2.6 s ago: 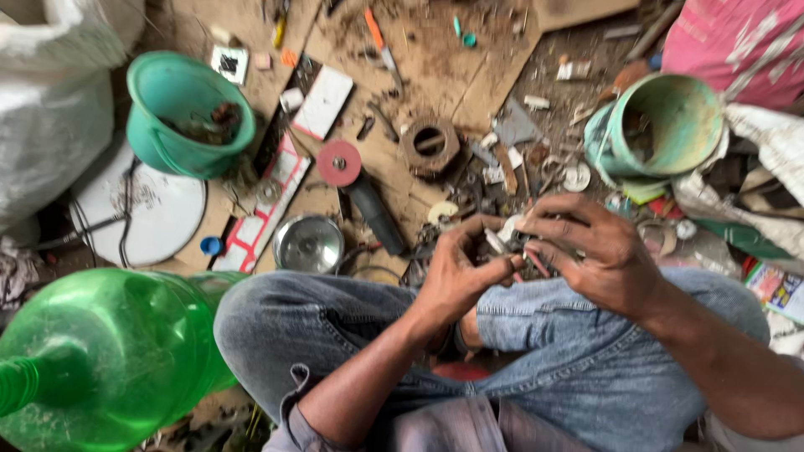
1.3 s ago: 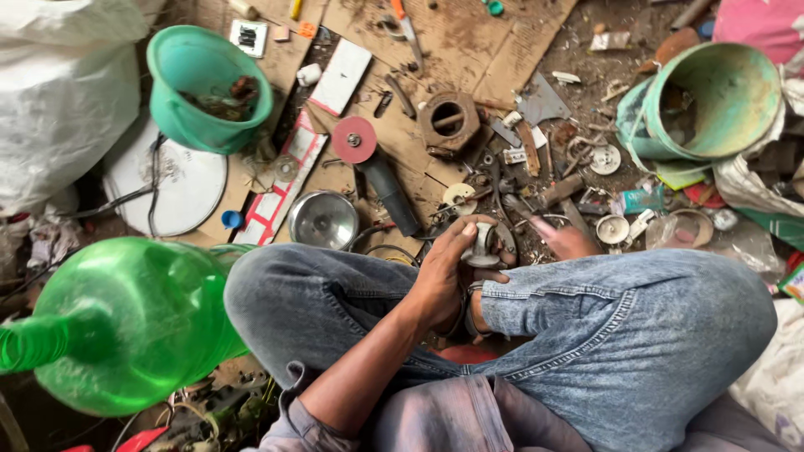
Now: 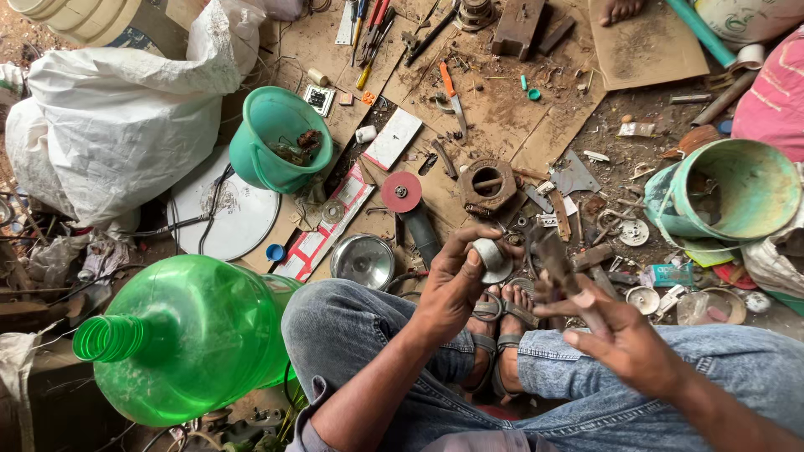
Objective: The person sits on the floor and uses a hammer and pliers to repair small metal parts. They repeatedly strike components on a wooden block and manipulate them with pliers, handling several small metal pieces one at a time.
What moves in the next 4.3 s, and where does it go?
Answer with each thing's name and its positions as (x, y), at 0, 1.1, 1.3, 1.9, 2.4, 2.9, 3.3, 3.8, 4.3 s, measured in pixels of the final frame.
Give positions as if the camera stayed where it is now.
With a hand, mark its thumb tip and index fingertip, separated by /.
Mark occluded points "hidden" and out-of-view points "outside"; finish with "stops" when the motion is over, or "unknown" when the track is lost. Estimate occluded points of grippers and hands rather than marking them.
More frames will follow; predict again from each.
small round white and metal part: (491, 260) (463, 262) (463, 262) (462, 268) (464, 273) (463, 268) (463, 262) (461, 267) (467, 262)
rusty pliers with pink handles: (572, 286) (527, 310) (512, 317) (529, 300) (539, 288) (537, 281) (534, 288) (546, 281) (543, 273)
left hand: (474, 256)/(496, 235) (473, 250)/(472, 248) (453, 235)/(470, 251) (445, 235)/(474, 254) (445, 240)/(467, 261) (453, 246)/(452, 249) (467, 247)/(459, 269) (450, 230)/(472, 248) (455, 233)/(469, 246)
right hand: (566, 337)/(553, 290) (526, 338)/(528, 323) (513, 349)/(504, 357) (532, 339)/(529, 319) (547, 320)/(548, 283) (575, 300)/(567, 283) (558, 315)/(542, 293) (560, 308)/(552, 294) (550, 298)/(551, 261)

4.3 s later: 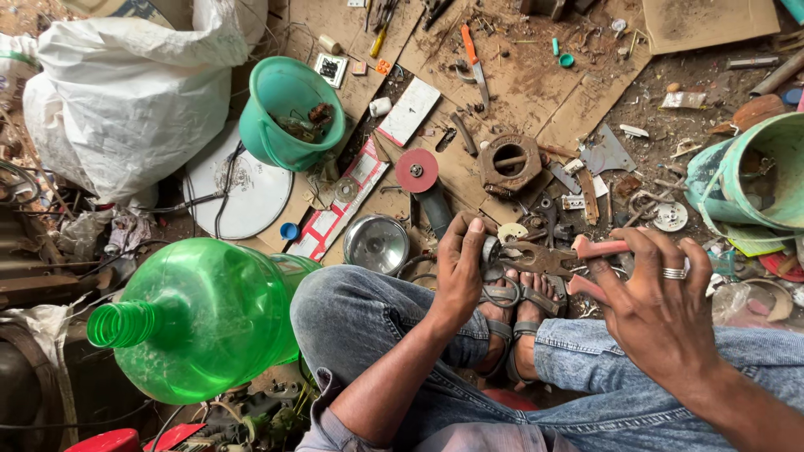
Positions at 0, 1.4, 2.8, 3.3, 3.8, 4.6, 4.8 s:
rusty pliers with pink handles: (573, 265) (567, 269) (561, 279) (577, 260) (573, 266) (558, 287) (568, 277)
left hand: (478, 221)/(493, 235) (493, 242)/(493, 245) (482, 227)/(498, 244) (478, 220)/(489, 248) (487, 222)/(491, 254) (483, 226)/(498, 240) (477, 224)/(505, 243)
right hand: (580, 292)/(582, 252) (598, 284)/(596, 252) (572, 303)/(568, 279) (589, 287)/(602, 261) (593, 292)/(608, 277) (563, 311)/(569, 305) (567, 308)/(570, 305)

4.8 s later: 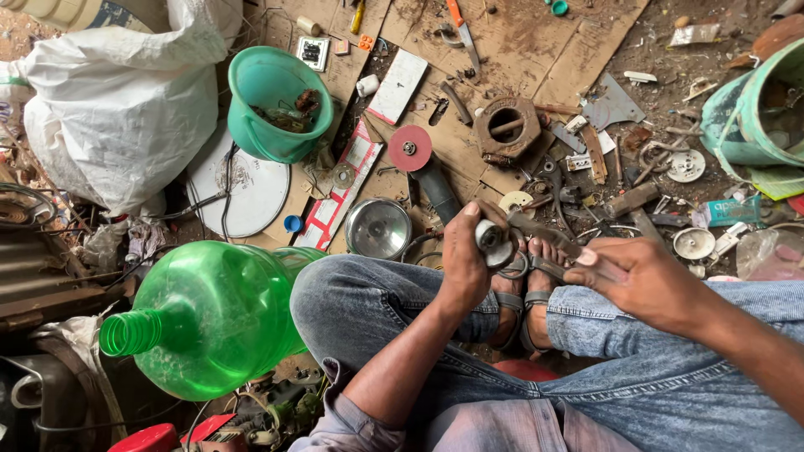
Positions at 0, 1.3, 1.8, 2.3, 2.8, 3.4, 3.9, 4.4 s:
small round white and metal part: (492, 241) (490, 237) (490, 241) (487, 240) (491, 238) (500, 242) (487, 240) (493, 222)
rusty pliers with pink handles: (573, 250) (565, 244) (574, 254) (566, 241) (571, 243) (573, 255) (573, 268) (671, 201)
left hand: (470, 206)/(502, 222) (479, 209)/(483, 226) (471, 201)/(495, 222) (468, 204)/(488, 220) (476, 209)/(490, 219) (483, 220)/(491, 232) (462, 200)/(492, 220) (499, 213)/(504, 218)
right hand: (573, 282)/(577, 278) (609, 243)/(623, 253) (582, 279)/(581, 260) (582, 275)/(583, 262) (593, 280)/(584, 254) (587, 273)/(598, 248) (569, 298)/(578, 285) (653, 231)/(667, 200)

